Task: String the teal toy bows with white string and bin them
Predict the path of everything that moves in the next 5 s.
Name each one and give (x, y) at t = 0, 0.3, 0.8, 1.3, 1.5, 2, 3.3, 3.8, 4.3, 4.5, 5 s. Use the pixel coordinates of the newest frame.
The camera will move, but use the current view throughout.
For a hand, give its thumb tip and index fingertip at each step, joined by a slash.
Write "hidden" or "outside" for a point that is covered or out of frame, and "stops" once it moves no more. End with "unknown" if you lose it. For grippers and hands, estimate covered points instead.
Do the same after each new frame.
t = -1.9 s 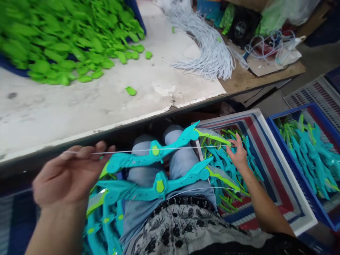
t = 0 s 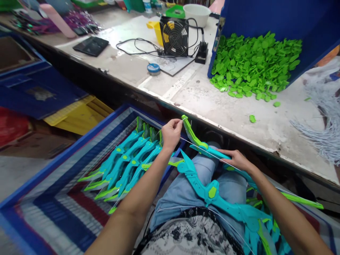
teal toy bow with green tips: (229, 160) (229, 160) (229, 161) (236, 170) (223, 166) (223, 167) (233, 171) (236, 170) (235, 174) (234, 179) (234, 181)
white bow string: (231, 166) (232, 165) (231, 166) (232, 178) (219, 172) (219, 173) (246, 175) (251, 169) (253, 183) (249, 193) (250, 193)
left hand: (182, 121)/(182, 123) (183, 122)/(184, 124) (184, 121)/(184, 122) (182, 127)/(181, 125) (180, 129)/(180, 126) (177, 131)/(175, 129) (178, 123)/(178, 124) (182, 126)/(183, 124) (184, 124)/(187, 126) (185, 126)/(188, 126) (186, 124)/(189, 120)
right hand: (220, 159)/(216, 151) (220, 160)/(216, 151) (220, 160)/(215, 150) (209, 138)/(206, 132) (181, 125)/(181, 125) (178, 129)/(180, 131) (179, 123)/(173, 119) (183, 122)/(179, 124) (187, 122)/(186, 125) (189, 125)/(188, 128) (192, 144)/(194, 131)

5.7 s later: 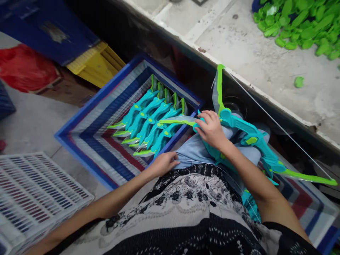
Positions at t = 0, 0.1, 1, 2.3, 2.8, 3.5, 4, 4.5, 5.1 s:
white bow string: (205, 164) (207, 164) (221, 187) (212, 161) (213, 161) (215, 161) (215, 165) (206, 168) (213, 163)
left hand: (180, 162)/(177, 162) (182, 162)/(176, 162) (187, 146)/(186, 153) (169, 102)/(170, 104) (170, 102)/(171, 106) (172, 101)/(173, 104) (176, 100)/(171, 96) (171, 104)/(169, 100) (172, 103)/(173, 101)
right hand: (196, 127)/(194, 123) (190, 127)/(188, 121) (191, 128)/(186, 117) (194, 126)/(191, 115) (194, 126)/(191, 115) (194, 125)/(191, 115) (193, 126)/(191, 115) (171, 101)/(169, 101) (173, 98)/(173, 102)

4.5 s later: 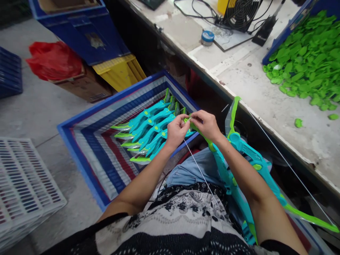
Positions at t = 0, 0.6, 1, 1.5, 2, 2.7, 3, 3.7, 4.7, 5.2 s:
teal toy bow with green tips: (257, 166) (257, 166) (257, 166) (257, 166) (257, 166) (257, 166) (257, 166) (257, 166) (258, 173) (242, 163)
teal toy bow with green tips: (232, 181) (230, 183) (232, 184) (232, 173) (232, 177) (232, 177) (232, 176) (234, 180) (249, 176) (237, 165)
white bow string: (288, 164) (288, 164) (288, 164) (288, 164) (288, 164) (288, 164) (288, 164) (288, 164) (284, 177) (264, 156)
white bow string: (209, 188) (214, 185) (214, 182) (219, 189) (223, 191) (211, 183) (208, 185) (208, 176) (262, 160) (259, 156)
left hand: (189, 122)/(189, 118) (191, 121)/(191, 119) (194, 117)/(197, 123) (192, 116)/(190, 117) (191, 117)/(189, 119) (200, 128)/(197, 131) (197, 130)/(194, 134) (195, 133)/(195, 131) (240, 166)/(253, 153) (236, 154)/(236, 152)
right hand: (191, 119)/(188, 118) (193, 117)/(192, 120) (209, 102)/(207, 106) (194, 117)/(191, 119) (193, 119)/(187, 117) (197, 126)/(194, 128) (196, 129)/(191, 130) (202, 134)/(200, 134) (271, 167)/(267, 159) unknown

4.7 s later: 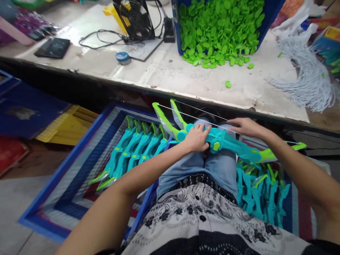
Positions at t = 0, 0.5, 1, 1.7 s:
teal toy bow with green tips: (223, 139) (209, 138) (131, 160) (135, 160)
teal toy bow with green tips: (216, 145) (204, 143) (124, 167) (130, 164)
white bow string: (234, 130) (213, 123) (107, 158) (117, 157)
white bow string: (218, 127) (214, 125) (108, 167) (120, 165)
left hand: (206, 142)/(210, 126) (198, 135)/(199, 133) (126, 168)/(121, 167) (132, 165)/(129, 163)

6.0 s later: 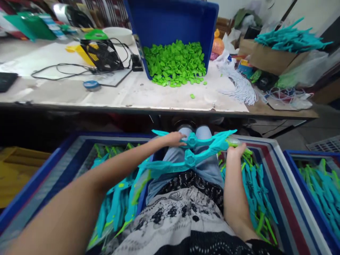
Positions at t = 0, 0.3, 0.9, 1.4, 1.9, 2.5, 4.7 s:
teal toy bow with green tips: (192, 141) (194, 137) (192, 135) (193, 134) (192, 135) (193, 136) (191, 133)
teal toy bow with green tips: hidden (190, 164) (190, 157) stops
small green plastic cap: (192, 96) (192, 96) (191, 96) (194, 128) (193, 135) stops
left hand: (186, 145)/(186, 138) (191, 141)/(186, 139) (193, 131)/(193, 131) stops

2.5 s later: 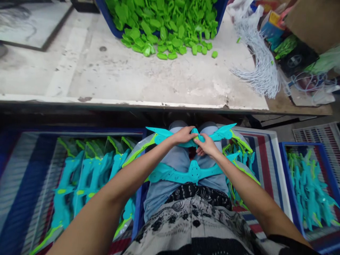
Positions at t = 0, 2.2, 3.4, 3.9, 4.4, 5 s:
teal toy bow with green tips: (195, 138) (195, 138) (198, 131) (196, 129) (198, 135) (197, 140)
small green plastic cap: hidden (198, 92) (197, 134) hidden hidden hidden
right hand: (194, 139)/(197, 135) (197, 93)/(198, 87) (197, 137)/(195, 129) (194, 137)/(194, 126) (200, 130)/(198, 125) (201, 88)/(201, 90)

